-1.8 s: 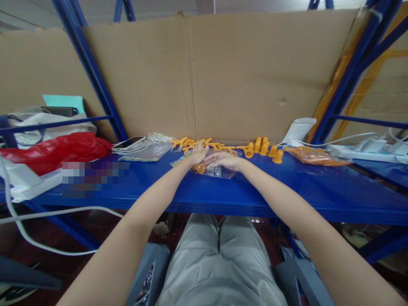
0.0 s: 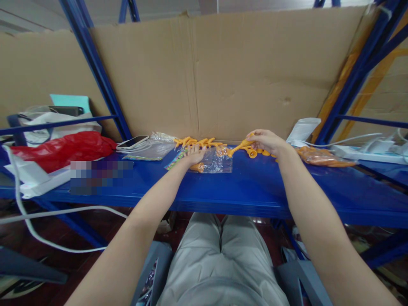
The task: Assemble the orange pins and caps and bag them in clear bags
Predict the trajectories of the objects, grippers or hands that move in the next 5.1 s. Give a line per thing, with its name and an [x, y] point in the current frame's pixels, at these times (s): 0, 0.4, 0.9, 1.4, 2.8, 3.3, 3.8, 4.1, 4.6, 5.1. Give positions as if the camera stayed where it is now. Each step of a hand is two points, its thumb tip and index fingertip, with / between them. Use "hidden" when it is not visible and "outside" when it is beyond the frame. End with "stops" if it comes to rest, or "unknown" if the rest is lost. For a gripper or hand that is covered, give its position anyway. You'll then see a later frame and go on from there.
orange pin with cap: [241, 147] [223, 158] [222, 158] [221, 161] [218, 160] [216, 159] [212, 157] stops
left hand: [205, 146]/[198, 143] [208, 147]/[202, 143] [213, 149]/[206, 146] [216, 148]/[210, 145] unknown
right hand: [244, 139]/[246, 138] [230, 156]/[232, 153] [222, 163]/[220, 163] [219, 164]/[220, 166] [218, 162]/[214, 156] [222, 164]/[217, 157] [217, 160]/[221, 159] [219, 161]/[218, 160] [214, 161]/[219, 164] [214, 169]/[213, 169]

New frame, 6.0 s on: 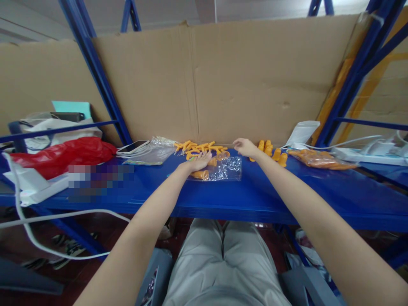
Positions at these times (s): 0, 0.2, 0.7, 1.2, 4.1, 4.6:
orange pin with cap: [224, 154] [224, 154] [224, 152] [235, 138] [228, 164] [228, 165]
right hand: [236, 148]/[231, 146] [233, 154]/[221, 150] [229, 155]/[223, 155] [237, 137]/[234, 133] [231, 166]/[234, 168] [231, 167]/[234, 172]

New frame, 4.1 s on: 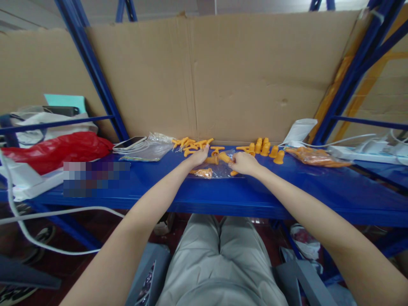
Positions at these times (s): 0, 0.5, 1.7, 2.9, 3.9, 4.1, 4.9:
orange pin with cap: [226, 161] [226, 162] [226, 162] hidden [218, 162] stops

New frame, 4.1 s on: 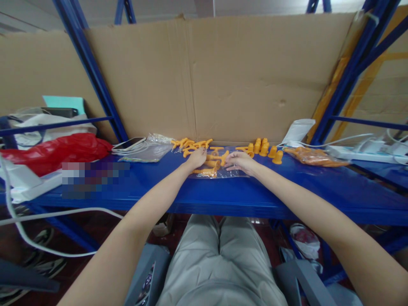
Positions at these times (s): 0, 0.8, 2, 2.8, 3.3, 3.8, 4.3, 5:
orange pin with cap: [247, 150] [247, 150] [247, 150] [246, 160] [251, 162] [246, 150] [245, 153] [234, 160]
left hand: [204, 150]/[207, 153] [207, 151]/[209, 154] [212, 159]/[210, 162] stops
right hand: [223, 161]/[226, 158] [222, 166]/[226, 164] [227, 162]/[221, 159] [241, 158]/[243, 162] [249, 166]/[248, 162] [244, 154]/[238, 147] [242, 158]/[237, 154] [233, 165]/[228, 160]

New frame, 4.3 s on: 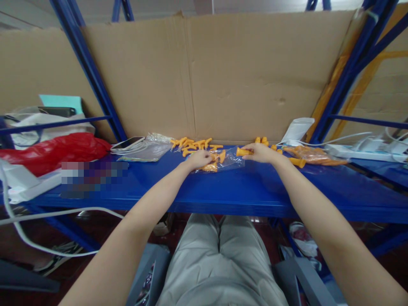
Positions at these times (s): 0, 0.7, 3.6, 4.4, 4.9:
orange pin with cap: [244, 152] [234, 159] [220, 159] hidden hidden
right hand: [241, 157]/[236, 153] [233, 164]/[228, 159] [227, 166]/[224, 160] [239, 144]/[233, 140] [221, 150]/[212, 150]

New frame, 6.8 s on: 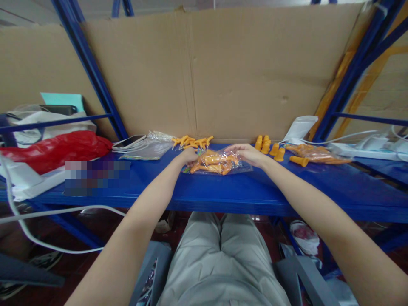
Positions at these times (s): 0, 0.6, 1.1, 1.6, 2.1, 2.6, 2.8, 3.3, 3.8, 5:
clear plastic bag with printed header: [215, 162] [213, 162] [213, 164] [213, 165] [213, 164] [212, 165] [212, 166] [213, 166] [216, 159] [223, 165]
orange pin with cap: [228, 157] [225, 157] [219, 157] [216, 157] [219, 158] hidden hidden hidden hidden hidden
left hand: [196, 161]/[197, 164] [203, 148]/[203, 149] [214, 157]/[212, 158] unknown
right hand: [230, 156]/[220, 152] [223, 161]/[222, 163] [222, 166]/[219, 164] [224, 163]/[218, 163] [223, 167]/[216, 162] [222, 166]/[217, 161] [221, 166]/[218, 163] [225, 156]/[225, 160] [232, 150]/[234, 154] [239, 150]/[242, 154]

